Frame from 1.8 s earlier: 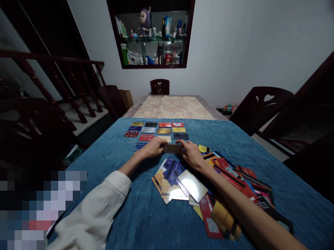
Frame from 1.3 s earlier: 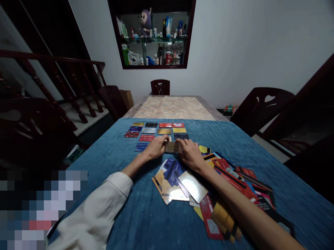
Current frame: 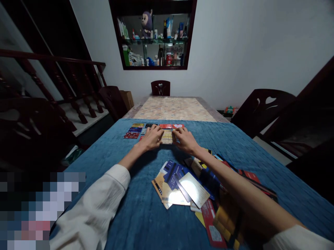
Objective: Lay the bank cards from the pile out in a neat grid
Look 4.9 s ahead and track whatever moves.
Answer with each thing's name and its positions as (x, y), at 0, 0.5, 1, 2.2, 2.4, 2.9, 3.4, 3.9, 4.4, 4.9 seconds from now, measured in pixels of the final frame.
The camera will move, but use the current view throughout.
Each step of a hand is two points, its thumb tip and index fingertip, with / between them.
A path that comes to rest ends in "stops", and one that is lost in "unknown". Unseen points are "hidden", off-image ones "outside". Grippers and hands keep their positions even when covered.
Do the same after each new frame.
black bank card with glossy back: (194, 190) (194, 190) (194, 190) (194, 190) (194, 190) (194, 190) (194, 190) (195, 192) (194, 188) (195, 176)
left hand: (161, 142)/(165, 135) (158, 144)/(158, 143) (157, 145)/(157, 144) (158, 143)/(160, 145) (160, 143)/(162, 145) (176, 152)/(179, 152) (186, 190)/(197, 181) (183, 192)/(190, 185) (183, 190)/(185, 182) (185, 181)/(188, 177)
right hand: (175, 142)/(172, 134) (171, 142)/(169, 142) (172, 143)/(170, 143) (172, 143)/(171, 143) (176, 144)/(173, 141) (197, 154)/(195, 156) (205, 176)/(201, 174) (203, 192)/(198, 184) (202, 201)/(199, 185) (208, 177)/(202, 178)

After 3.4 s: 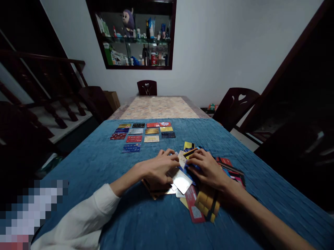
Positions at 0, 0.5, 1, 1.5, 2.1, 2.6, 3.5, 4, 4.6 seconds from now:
black bank card with glossy back: (182, 181) (181, 182) (180, 179) (180, 168) (182, 161) (181, 161) (182, 161) (183, 159) (179, 157)
left hand: (172, 182)/(181, 172) (169, 184)/(176, 177) (169, 181)/(171, 174) (171, 174)/(174, 170) (171, 162)/(178, 160) (172, 162)/(181, 159) (172, 161)/(180, 156) (172, 160)/(179, 153) (169, 163)/(174, 152)
right hand: (189, 167)/(185, 166) (186, 180)/(182, 174) (185, 188)/(183, 175) (190, 167)/(186, 168) (192, 163)/(186, 156) (192, 164)/(185, 155) (193, 165)/(187, 153) (193, 163)/(187, 152) (187, 162)/(182, 150)

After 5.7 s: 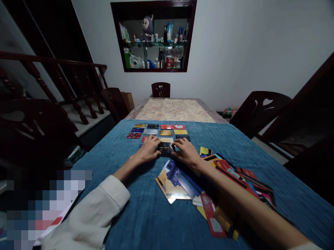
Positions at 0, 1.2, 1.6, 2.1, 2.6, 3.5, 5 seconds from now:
left hand: (159, 152)/(164, 144) (160, 152)/(163, 150) (161, 152)/(163, 151) (161, 151)/(163, 150) (165, 151)/(169, 150) (179, 188)/(193, 172) (182, 188)/(183, 188)
right hand: (173, 153)/(171, 146) (171, 153)/(171, 149) (171, 153)/(171, 150) (173, 154)/(170, 149) (181, 152)/(177, 148) (196, 187)/(191, 177) (200, 192)/(194, 186)

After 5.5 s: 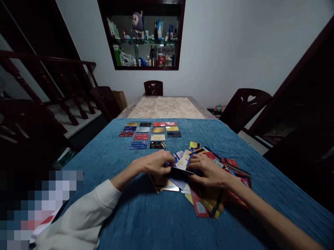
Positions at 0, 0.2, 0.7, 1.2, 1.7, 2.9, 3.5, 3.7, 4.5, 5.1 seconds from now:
blue bank card: (181, 174) (181, 170) (181, 165) (179, 162) (178, 160) (155, 147) (139, 144) stops
left hand: (168, 169)/(171, 172) (169, 165)/(172, 168) (170, 162)/(175, 162) (168, 160)/(177, 158) (168, 159)/(175, 156) (149, 152)/(155, 140) (132, 150)/(139, 141) (131, 150)/(137, 143) (131, 150)/(137, 145) (131, 149)/(137, 145)
right hand: (188, 175)/(187, 177) (188, 172)/(186, 173) (191, 165)/(182, 160) (189, 165)/(182, 156) (187, 164)/(182, 154) (163, 153)/(162, 142) (146, 149)/(146, 143) stops

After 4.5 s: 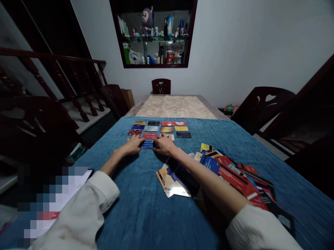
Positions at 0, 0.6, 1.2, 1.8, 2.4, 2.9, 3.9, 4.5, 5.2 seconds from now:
indigo bank card: (187, 180) (187, 180) (187, 180) (187, 180) (187, 181) (188, 182) (191, 172) (190, 167) (189, 163)
left hand: (139, 149)/(146, 143) (140, 148)/(145, 144) (148, 146)/(154, 141) (174, 167)/(182, 161) (178, 184)/(185, 175) (183, 185)/(185, 179) (182, 169)/(186, 173) (179, 163)/(187, 166) (177, 159)/(186, 159)
right hand: (154, 149)/(154, 145) (154, 149)/(154, 144) (167, 147)/(166, 144) (188, 164)/(186, 159) (190, 194)/(189, 177) (193, 198)/(189, 181) (201, 174)/(198, 174) (204, 169)/(197, 164) (199, 169)/(194, 157)

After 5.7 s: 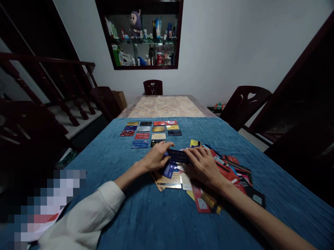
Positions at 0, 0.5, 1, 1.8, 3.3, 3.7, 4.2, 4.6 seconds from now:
indigo bank card: (178, 156) (175, 155) (161, 147) (140, 143) stops
left hand: (168, 157)/(176, 147) (166, 157)/(172, 148) (154, 152)/(160, 141) (134, 148)/(140, 140) (133, 149)/(139, 142) (138, 146)/(144, 141) (157, 149)/(165, 145) (185, 158)/(194, 154)
right hand: (186, 161)/(182, 151) (181, 160)/(179, 148) (169, 153)/(168, 142) (147, 148)/(147, 142) (146, 147)/(146, 142) (158, 144)/(156, 140) (183, 147)/(180, 143) (206, 153)/(203, 150)

